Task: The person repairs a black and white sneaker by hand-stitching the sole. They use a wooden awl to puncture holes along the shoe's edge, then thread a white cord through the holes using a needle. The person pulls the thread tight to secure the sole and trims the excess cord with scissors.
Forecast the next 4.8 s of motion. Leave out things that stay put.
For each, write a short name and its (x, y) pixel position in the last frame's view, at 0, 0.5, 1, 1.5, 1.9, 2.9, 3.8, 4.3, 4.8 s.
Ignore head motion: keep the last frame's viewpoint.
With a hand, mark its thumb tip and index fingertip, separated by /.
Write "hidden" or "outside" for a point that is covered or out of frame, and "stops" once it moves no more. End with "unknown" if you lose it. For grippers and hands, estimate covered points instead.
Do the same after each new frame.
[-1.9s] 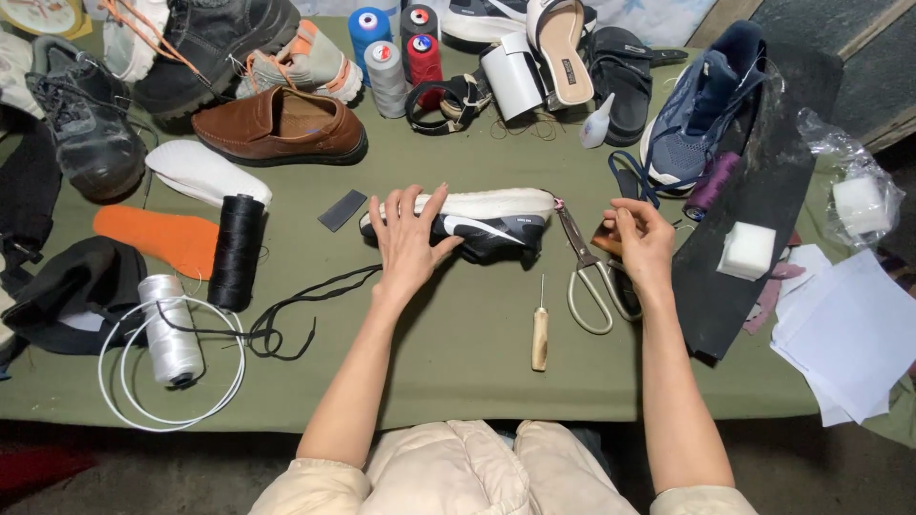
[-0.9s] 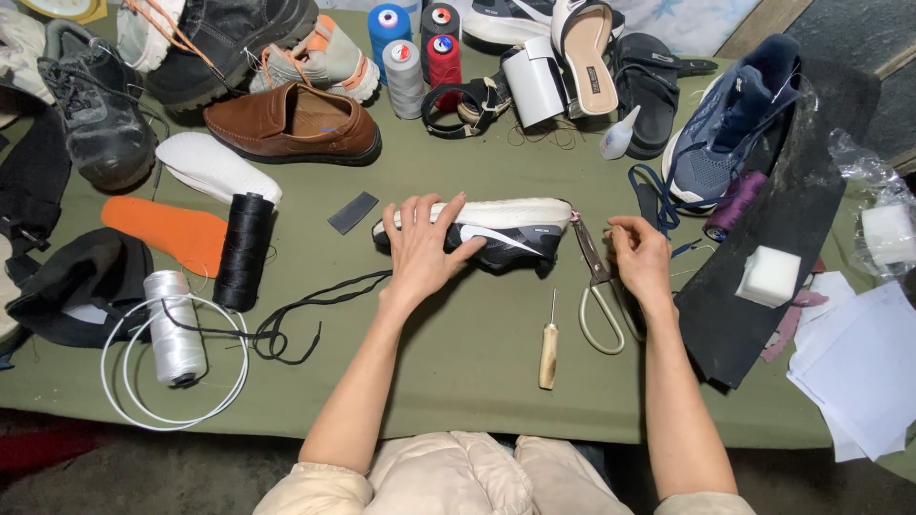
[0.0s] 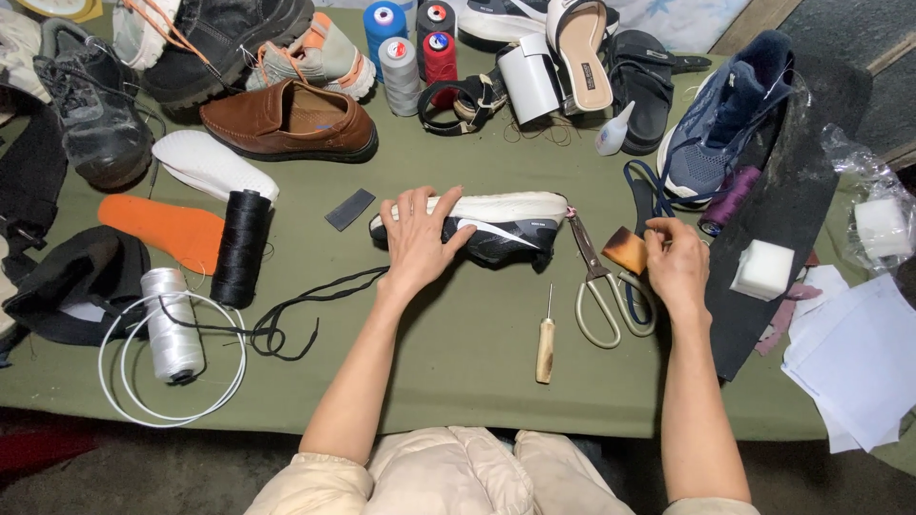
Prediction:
black and white sneaker: (472, 227) (473, 226) (473, 224) (474, 230) (475, 213) (472, 208) (463, 230) (458, 176) (463, 185)
wooden-handled awl: (545, 345) (545, 345) (545, 345) (560, 348) (570, 322) (559, 294) stops
orange wax block: (625, 250) (626, 245) (655, 201) stops
left hand: (471, 229)/(457, 196) (471, 228)/(457, 195) (471, 226)/(458, 192) (462, 259)/(457, 190) (459, 228)/(457, 176) (469, 193)/(457, 166) (429, 212)/(411, 162) (462, 226)/(417, 185) (456, 255)/(426, 195)
right hand: (654, 234)/(651, 225) (625, 260)/(642, 237) (554, 296)/(575, 320) (540, 328)/(570, 341) (569, 288)/(582, 305) (528, 246)/(543, 176) (501, 263)/(479, 225) (514, 245)/(509, 202) (480, 258)/(504, 206)

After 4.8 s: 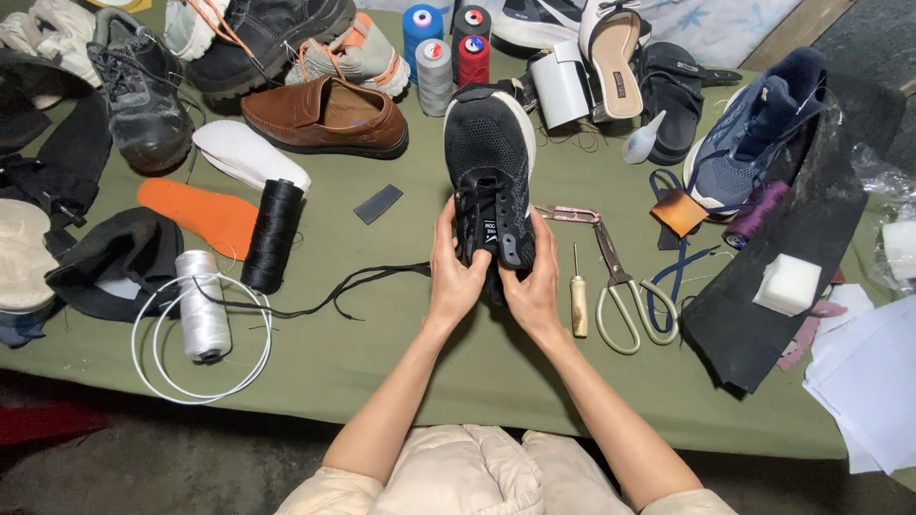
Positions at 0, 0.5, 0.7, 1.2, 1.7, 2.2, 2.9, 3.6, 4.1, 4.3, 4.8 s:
black and white sneaker: (491, 186) (503, 188) (505, 182) (504, 179) (508, 178) (517, 177) (502, 181) (483, 188) stops
left hand: (480, 254)/(454, 194) (484, 252)/(471, 201) (501, 232)/(476, 193) (507, 226)/(469, 188) (506, 222)/(467, 183) (500, 216)/(482, 179) (494, 233)/(465, 182) (488, 220)/(450, 184) (474, 207)/(449, 182) (466, 208)/(452, 202) (496, 211)/(487, 196)
right hand: (503, 258)/(531, 209) (528, 232)/(545, 197) (518, 235)/(544, 198) (523, 226)/(538, 199) (528, 236)/(541, 194) (543, 232)/(553, 192) (509, 244)/(537, 201) (486, 262)/(508, 207) (497, 252)/(515, 207) stops

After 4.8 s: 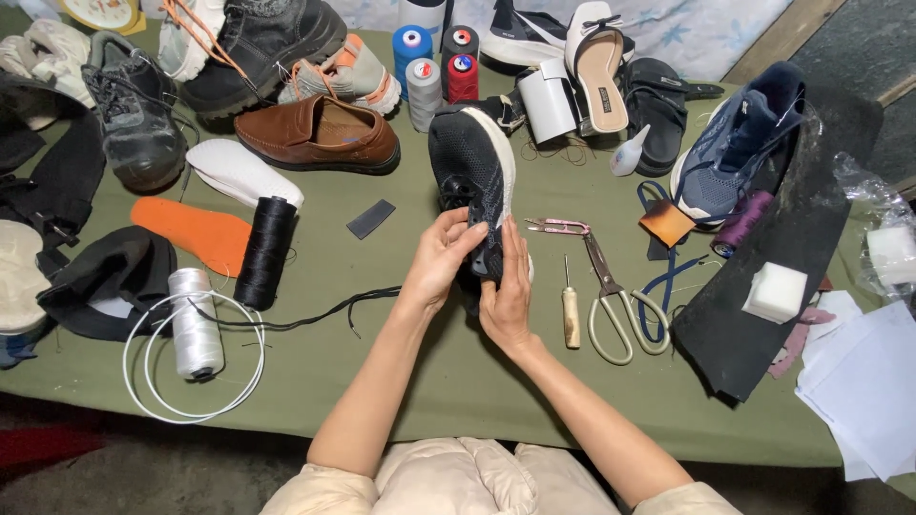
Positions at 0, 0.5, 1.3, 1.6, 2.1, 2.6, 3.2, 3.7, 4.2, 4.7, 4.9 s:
black and white sneaker: (475, 202) (472, 203) (464, 209) (465, 210) (466, 207) (468, 213) (480, 244) (492, 243) (496, 224) stops
wooden-handled awl: (571, 312) (571, 312) (571, 312) (571, 312) (571, 312) (571, 312) (571, 329) (587, 307) (576, 258) (565, 208) (551, 210)
left hand: (487, 226)/(478, 210) (480, 220)/(480, 205) (480, 223)/(469, 217) (481, 224)/(471, 220) (480, 213)/(471, 215) (477, 214)/(467, 219) (470, 229)/(467, 224) (480, 233)/(475, 224) (491, 250)/(484, 223) (512, 232)/(482, 174) (524, 259)/(497, 167)
right hand: (489, 265)/(504, 223) (471, 280)/(506, 229) (456, 293)/(510, 239) (455, 293)/(511, 239) (502, 274)/(511, 238) (624, 239)/(614, 224) (560, 300)/(579, 307) (586, 277)/(599, 281) (531, 278)/(531, 217) (549, 211)/(547, 198) (538, 217)/(538, 205)

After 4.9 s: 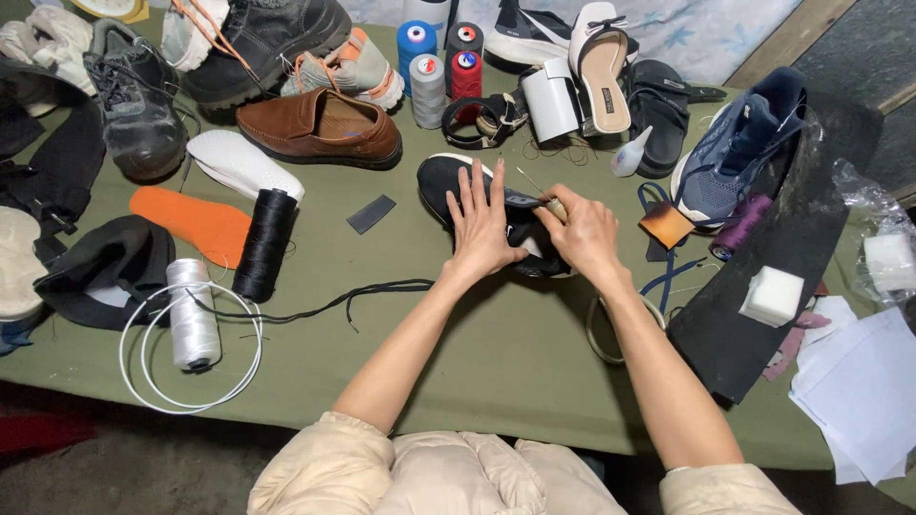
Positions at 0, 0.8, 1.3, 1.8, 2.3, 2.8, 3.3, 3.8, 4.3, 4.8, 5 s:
black and white sneaker: (501, 215) (494, 219) (491, 221) (493, 227) (485, 234) (484, 231) (486, 233) (488, 236) (490, 238) (503, 220) (516, 214)
wooden-handled awl: (554, 206) (544, 226) (543, 233) (536, 247) (544, 249) (543, 213) (553, 204) (534, 252) (525, 245) (548, 226) (552, 240)
left hand: (525, 255)/(501, 162) (493, 244)/(476, 174) (514, 266)/(482, 180) (487, 251)/(465, 204) (482, 266)/(463, 203) (469, 237)/(460, 204) (456, 218)/(449, 209) (459, 226)/(455, 209) (441, 221)/(454, 203) (448, 198)/(439, 163) (473, 236)/(448, 184)
right hand: (541, 213)/(541, 201) (535, 241)/(542, 217) (533, 246)/(540, 225) (526, 256)/(533, 238) (537, 252)/(536, 238) (533, 228)/(536, 210) (541, 212)/(550, 189) (519, 260)/(522, 247) (496, 254)/(517, 233) (524, 206)/(531, 222) (524, 228)/(533, 235)

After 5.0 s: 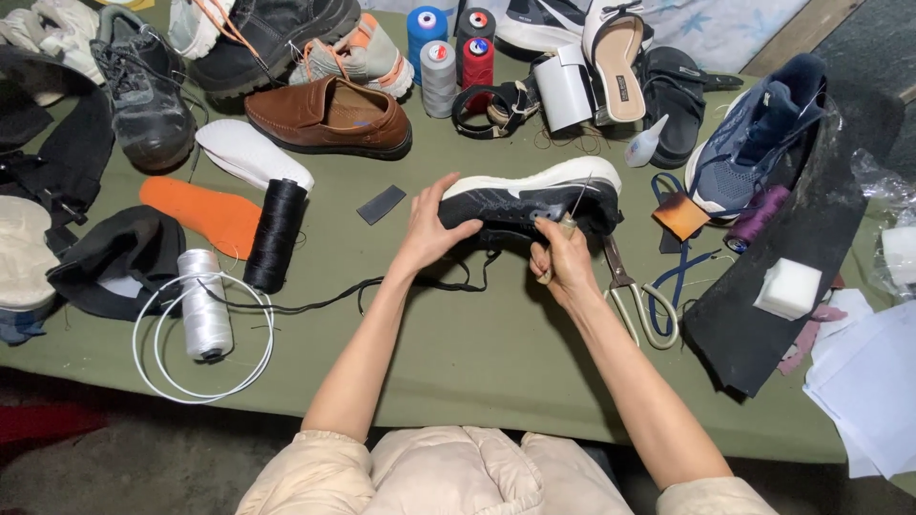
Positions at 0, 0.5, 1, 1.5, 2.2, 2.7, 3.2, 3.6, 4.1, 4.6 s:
black and white sneaker: (527, 205) (534, 216) (535, 220) (536, 225) (534, 219) (529, 199) (510, 192) (511, 200) stops
wooden-handled awl: (564, 232) (579, 248) (583, 254) (580, 257) (587, 264) (606, 268) (588, 278) (571, 279) (534, 285) (533, 298)
left hand: (482, 227)/(457, 175) (493, 218)/(469, 184) (496, 229)/(466, 199) (490, 227)/(459, 201) (486, 222)/(456, 203) (480, 197)/(451, 191) (459, 187)/(448, 198) (460, 192)/(448, 189) (268, 217)/(250, 202) (290, 248)/(254, 214)
right hand: (535, 219)/(543, 227) (550, 227)/(560, 239) (548, 243)/(568, 257) (549, 247)/(566, 264) (568, 273)/(572, 240) (598, 274)/(592, 246) (581, 288)/(571, 264) (566, 289)/(558, 266) (541, 303)/(546, 267) (531, 311)/(550, 277)

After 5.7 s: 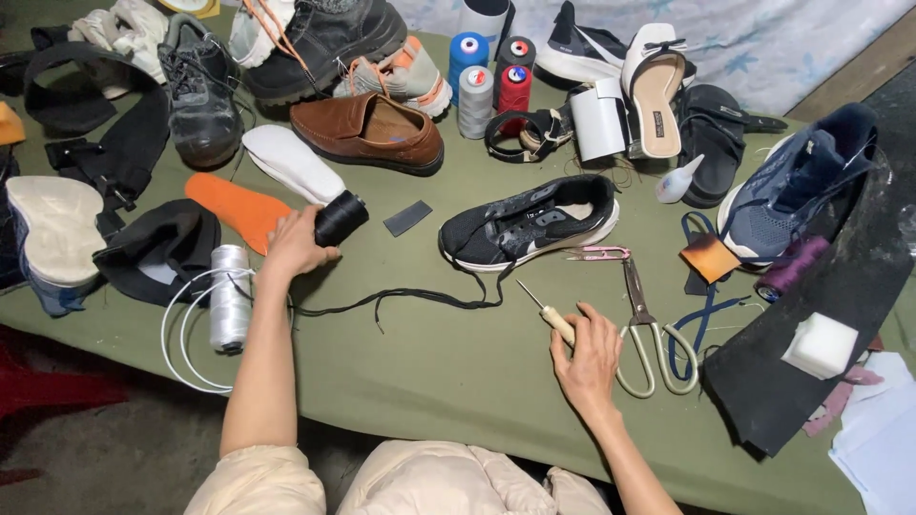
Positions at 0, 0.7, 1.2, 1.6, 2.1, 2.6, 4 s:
black thread spool: (329, 226) (310, 229) stops
white thread spool: (229, 299) (232, 285) (227, 285) (225, 281) (201, 174) (407, 222) (635, 249)
left hand: (338, 255)/(320, 208) (259, 266)/(202, 261) (252, 266)/(206, 273) (246, 256)/(204, 253) (207, 173)/(150, 162) (370, 190)/(375, 191) (334, 259)/(330, 230)
right hand: (556, 333)/(567, 325) (555, 332)/(562, 319) (557, 332)/(564, 321) (556, 331)/(564, 320) (556, 331)/(563, 318) (568, 321)/(578, 310) (645, 248)/(605, 243)

